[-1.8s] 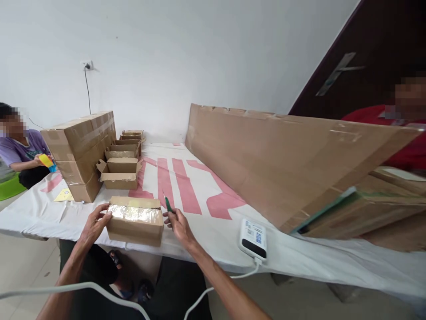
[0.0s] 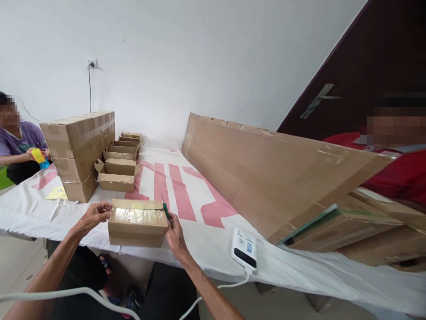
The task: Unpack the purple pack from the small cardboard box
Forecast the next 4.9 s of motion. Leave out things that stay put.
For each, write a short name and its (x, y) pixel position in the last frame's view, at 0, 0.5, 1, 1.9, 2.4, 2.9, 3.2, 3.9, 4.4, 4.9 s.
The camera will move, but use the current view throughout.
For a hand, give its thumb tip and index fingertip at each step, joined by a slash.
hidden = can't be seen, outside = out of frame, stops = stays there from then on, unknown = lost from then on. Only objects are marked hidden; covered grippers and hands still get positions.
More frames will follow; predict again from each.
small cardboard box: (138, 223) (136, 224) (135, 227) (135, 229) (134, 224) (135, 223) (136, 220) (130, 215) (132, 219) (134, 225)
green utility knife: (166, 212) (163, 210) (143, 208) (120, 212) (143, 207) (180, 215) (191, 228) stops
left hand: (116, 213)/(114, 213) (114, 213)/(118, 207) (113, 222)/(116, 214) (112, 224)/(116, 212) (109, 220)/(114, 212) (112, 219)/(114, 203) (113, 230)/(113, 196) (117, 208)/(115, 196) (113, 221)/(108, 204) (119, 241)/(114, 222)
right hand: (164, 218)/(163, 214) (161, 217)/(160, 213) (150, 211)/(144, 209) (127, 210)/(133, 215) (148, 204)/(154, 209) (185, 220)/(181, 215) (170, 216)/(168, 208) (150, 207)/(152, 203) (162, 212)/(157, 205) (161, 218)/(157, 215)

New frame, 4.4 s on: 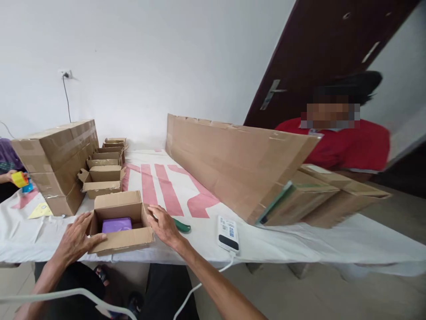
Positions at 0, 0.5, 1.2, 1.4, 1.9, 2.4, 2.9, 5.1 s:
small cardboard box: (120, 227) (121, 233) (119, 234) (119, 235) (119, 237) (119, 239) (120, 242) (129, 218)
purple pack: (116, 226) (116, 226) (112, 233) (113, 234) (110, 235) (110, 237) (109, 240) (118, 209)
left hand: (101, 233)/(95, 216) (108, 252)/(102, 233) (109, 254)/(101, 244) (110, 255)/(102, 245) (109, 259)/(101, 245) (110, 263)/(100, 246) (110, 268)/(101, 246) (98, 199)/(98, 196)
right hand: (149, 215)/(144, 209) (149, 221)/(145, 218) (129, 231)/(132, 229) (126, 237)/(130, 229) (121, 240)/(128, 232) (117, 241)/(123, 233) (121, 254)/(124, 230) (132, 193)/(137, 191)

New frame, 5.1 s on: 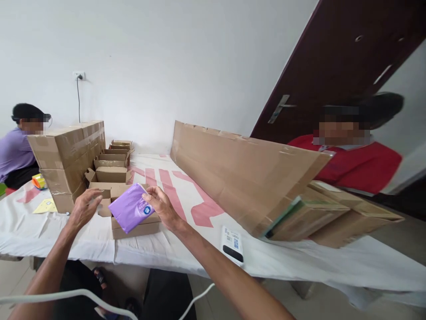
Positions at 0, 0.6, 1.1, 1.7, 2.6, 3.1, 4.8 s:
purple pack: (131, 208) (129, 200) (134, 201) (131, 195) (133, 184) (131, 173) (131, 202)
left hand: (106, 197)/(105, 195) (126, 200)/(125, 190) (130, 202)/(130, 190) (127, 198)/(118, 190) (131, 194)/(125, 192) (129, 182)/(126, 180) (127, 210)/(124, 192)
right hand: (141, 194)/(145, 193) (143, 201)/(143, 191) (144, 197)/(143, 184) (143, 195)/(143, 187) (139, 180)/(138, 180) (139, 169)/(138, 161) (140, 215)/(142, 189)

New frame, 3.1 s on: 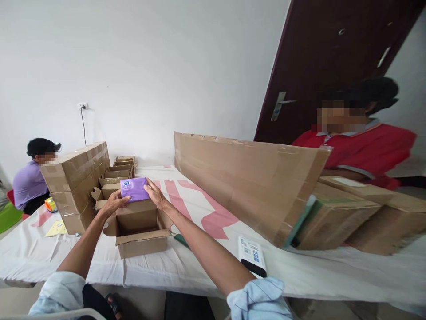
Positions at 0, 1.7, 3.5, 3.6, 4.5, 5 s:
small cardboard box: (142, 234) (142, 234) (142, 234) (142, 234) (144, 258) (140, 254)
purple pack: (134, 189) (135, 218) (121, 214) (120, 212) (120, 208) (120, 208)
left hand: (133, 199)/(131, 197) (132, 228)/(129, 209) (119, 223)/(114, 214) (120, 219)/(114, 212) (118, 215)/(113, 208) (109, 213)/(104, 209)
right hand: (142, 185)/(141, 177) (146, 232)/(146, 204) (183, 225)/(177, 222) (186, 227)/(182, 228) (186, 252)/(182, 254) (180, 252)/(180, 259)

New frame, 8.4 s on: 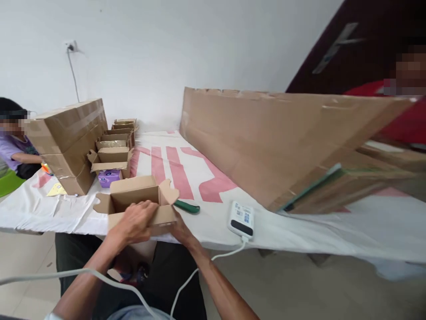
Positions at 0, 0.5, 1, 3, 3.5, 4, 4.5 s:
small cardboard box: (138, 206) (113, 214) (114, 214) (139, 215) (151, 210) (167, 177) (156, 172)
left hand: (148, 226)/(158, 214) (88, 232)/(102, 214) (89, 235)/(102, 218) (132, 234)/(131, 235) (155, 220)/(150, 224) (142, 218)/(146, 202) (126, 205)/(125, 202)

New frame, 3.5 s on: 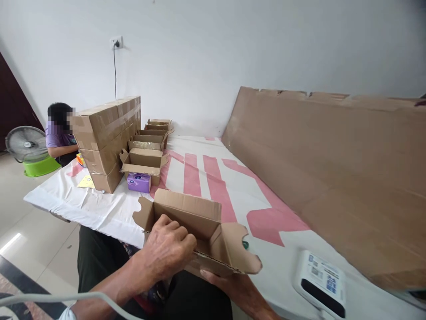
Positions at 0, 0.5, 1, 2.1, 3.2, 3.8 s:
small cardboard box: (190, 235) (217, 197) (195, 184) (179, 181) stops
small white label scrap: hidden (104, 190) (104, 190) (104, 195) (106, 197) (142, 207)
left hand: (191, 246)/(184, 249) (172, 235)/(179, 218) (150, 211)/(149, 207) (105, 202)/(105, 199) (109, 199)/(108, 199) (146, 215)/(145, 215)
right hand: (204, 266)/(204, 252) (230, 230)/(231, 224) (204, 204)/(205, 198) unknown

